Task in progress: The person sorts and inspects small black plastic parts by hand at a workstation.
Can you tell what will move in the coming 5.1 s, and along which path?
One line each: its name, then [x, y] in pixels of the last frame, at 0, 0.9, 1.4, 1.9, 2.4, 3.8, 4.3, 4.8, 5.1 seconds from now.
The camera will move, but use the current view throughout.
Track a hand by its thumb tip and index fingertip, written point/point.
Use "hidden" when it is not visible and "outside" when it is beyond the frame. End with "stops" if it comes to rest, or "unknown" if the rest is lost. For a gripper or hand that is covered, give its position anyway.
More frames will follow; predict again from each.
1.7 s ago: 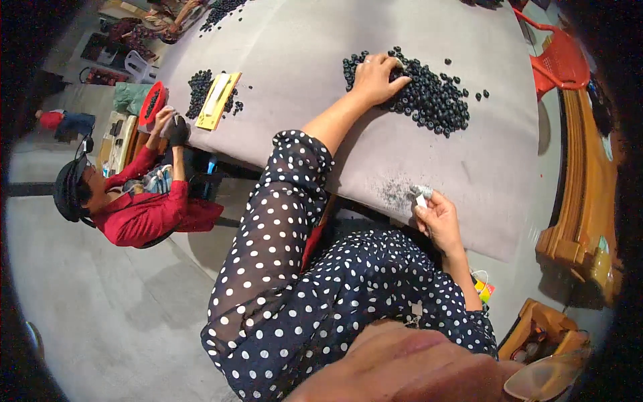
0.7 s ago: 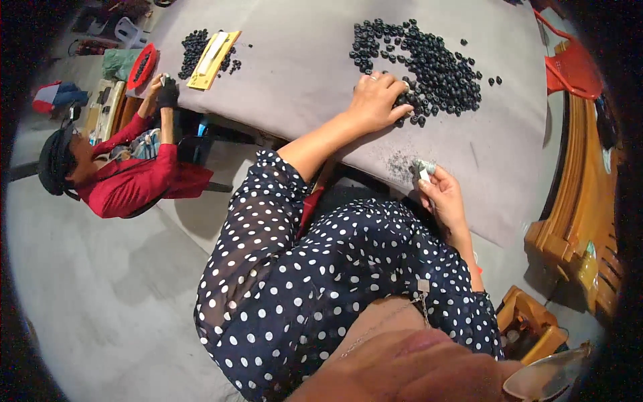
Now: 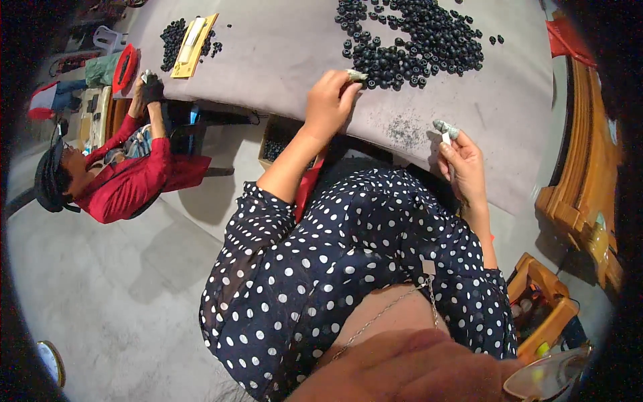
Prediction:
small white-handled knife: [446, 137] [416, 141] [418, 144] [423, 141] [413, 144] [415, 152] stops
small round black plastic part: [359, 81] [402, 123] [407, 132] [394, 120] [401, 128] [403, 137] stops
left hand: [358, 87]/[356, 81] [401, 129]/[403, 112] [402, 128]/[405, 119] [395, 125]/[397, 110] [398, 129]/[409, 119] [395, 132]/[406, 125] [395, 137]/[406, 128] stops
right hand: [441, 144]/[436, 127] [410, 151]/[407, 136] [413, 151]/[409, 137] [419, 149]/[414, 132] [412, 152]/[407, 132] [414, 159]/[407, 143] [413, 159]/[403, 143] [415, 164]/[407, 141] [415, 165]/[406, 144]

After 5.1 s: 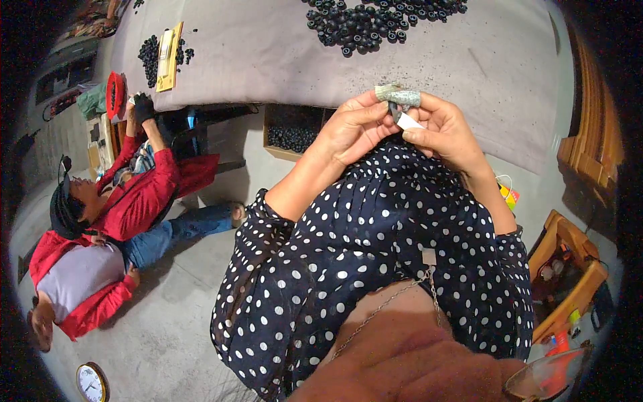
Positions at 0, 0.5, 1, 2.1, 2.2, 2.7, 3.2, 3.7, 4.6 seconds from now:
small white-handled knife: [406, 121] [407, 122] [408, 118] [412, 96] [414, 98] [403, 102] [396, 111] [396, 109] [404, 112]
small round black plastic part: hidden hidden hidden [350, 48] [353, 44] [366, 79] [384, 94] [384, 94] [390, 95]
left hand: [383, 103]/[398, 91] [384, 104]/[401, 92] [387, 105]/[400, 92] [345, 49]/[337, 50] [353, 50]/[340, 48] [360, 80]/[364, 76] [375, 92]/[383, 81] [376, 93]/[384, 82] [381, 94]/[393, 81]
right hand: [406, 131]/[395, 108] [407, 132]/[396, 109] [406, 128]/[396, 106] [410, 104]/[402, 86] [411, 107]/[403, 88] [401, 111]/[392, 87] [395, 120]/[384, 93] [397, 118]/[387, 98] [403, 119]/[390, 93]

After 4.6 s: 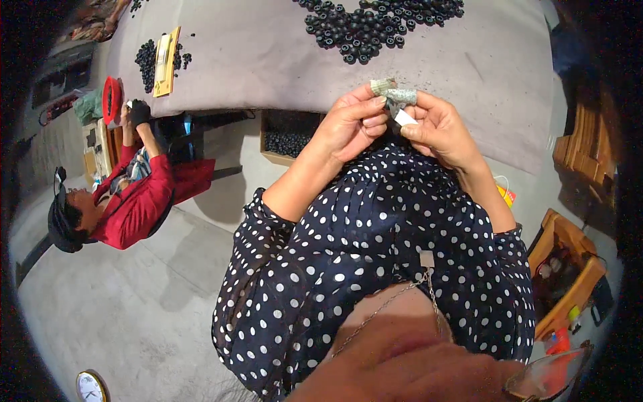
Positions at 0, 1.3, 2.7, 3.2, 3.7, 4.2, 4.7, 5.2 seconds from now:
small white-handled knife: [404, 118] [402, 121] [403, 119] [420, 90] [417, 90] [411, 95] [413, 97] [389, 118]
small round black plastic part: [390, 102] hidden [388, 115] [285, 147] hidden hidden hidden hidden
small round black plastic part: hidden hidden hidden hidden hidden [312, 33] [314, 33] [375, 98]
right hand: [403, 126]/[390, 99] [403, 129]/[390, 102] [404, 127]/[390, 103] [420, 99]/[410, 80] [416, 98]/[406, 80] [412, 101]/[401, 84] [412, 102]/[401, 86] [390, 129]/[385, 105]

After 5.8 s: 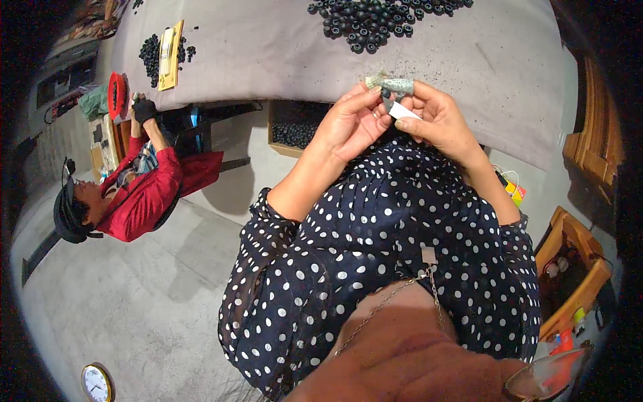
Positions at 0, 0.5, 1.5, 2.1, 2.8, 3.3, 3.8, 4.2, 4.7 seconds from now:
small white-handled knife: [399, 111] [402, 111] [402, 112] [404, 113] [404, 110] [422, 82] [417, 83] [411, 89] [393, 102]
small round black plastic part: [386, 92] [387, 96] [389, 96] [390, 96] [390, 95] [324, 69] hidden hidden hidden
small round black plastic part: hidden hidden hidden hidden hidden hidden [324, 5] [336, 42] [375, 80]
left hand: [372, 89]/[384, 81] [375, 92]/[387, 82] [377, 90]/[390, 77] [380, 94]/[391, 80] [382, 94]/[393, 80] [303, 51]/[328, 45] [316, 8]/outside [332, 45]/[334, 37] [368, 78]/[374, 67]
right hand: [400, 120]/[389, 99] [402, 119]/[387, 98] [402, 120]/[392, 99] [404, 121]/[390, 100] [406, 118]/[391, 95] [421, 90]/[408, 71] [416, 91]/[404, 73] [409, 96]/[399, 80] [394, 108]/[384, 88]

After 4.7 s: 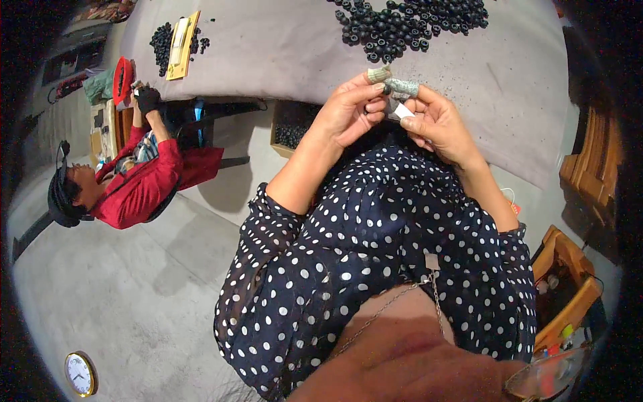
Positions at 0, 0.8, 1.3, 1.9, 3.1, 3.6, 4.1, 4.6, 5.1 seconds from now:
small white-handled knife: [403, 112] [403, 111] [405, 108] [407, 117] [411, 115] [411, 121] [422, 102] [434, 93] [433, 96]
small round black plastic part: [387, 88] [391, 96] [390, 100] [389, 101] [395, 106] [394, 105] [399, 93] [394, 66] [389, 43]
left hand: [381, 87]/[388, 77] [384, 94]/[396, 83] [382, 97]/[396, 79] [382, 97]/[398, 74] [387, 100]/[404, 79] [385, 100]/[403, 77] [388, 75]/[397, 50] unknown
right hand: [404, 117]/[395, 97] [407, 117]/[393, 99] [406, 114]/[393, 99] [407, 126]/[390, 97] [412, 125]/[395, 101] [415, 131]/[397, 104] [423, 111]/[408, 86] [433, 102]/[425, 73] [434, 105]/[424, 76]

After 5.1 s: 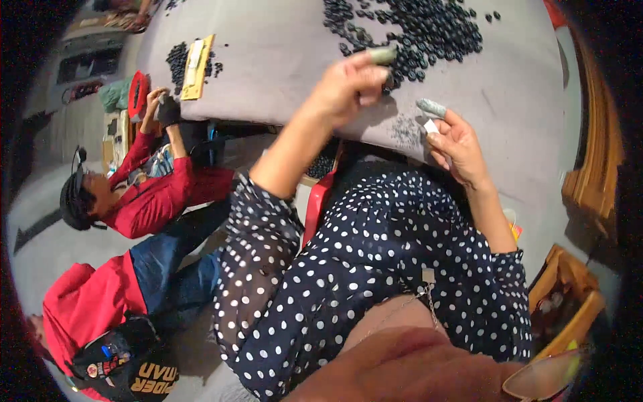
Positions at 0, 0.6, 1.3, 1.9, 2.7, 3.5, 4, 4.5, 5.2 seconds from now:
small white-handled knife: [430, 127] [436, 127] [445, 123] [438, 120] [404, 138] [402, 138] [402, 140] [408, 139] [408, 142]
small round black plastic part: [389, 76] [412, 142] [326, 91] hidden hidden hidden hidden hidden hidden
small round black plastic part: hidden hidden hidden [356, 72] [389, 114] [390, 121] [390, 125] [393, 126] hidden
left hand: [382, 72]/[388, 52] [406, 140]/[409, 111] [324, 73]/[339, 76] [349, 76]/[339, 72] [378, 109]/[387, 113] [381, 110]/[386, 113] [386, 114]/[391, 114] [389, 115]/[394, 111] unknown
right hand: [431, 135]/[422, 107] [418, 135]/[417, 132] [427, 134]/[427, 127] [427, 129]/[422, 120] [405, 145]/[401, 125] [401, 145]/[396, 125] [404, 145]/[395, 131] [409, 145]/[398, 132] [409, 149]/[399, 133]

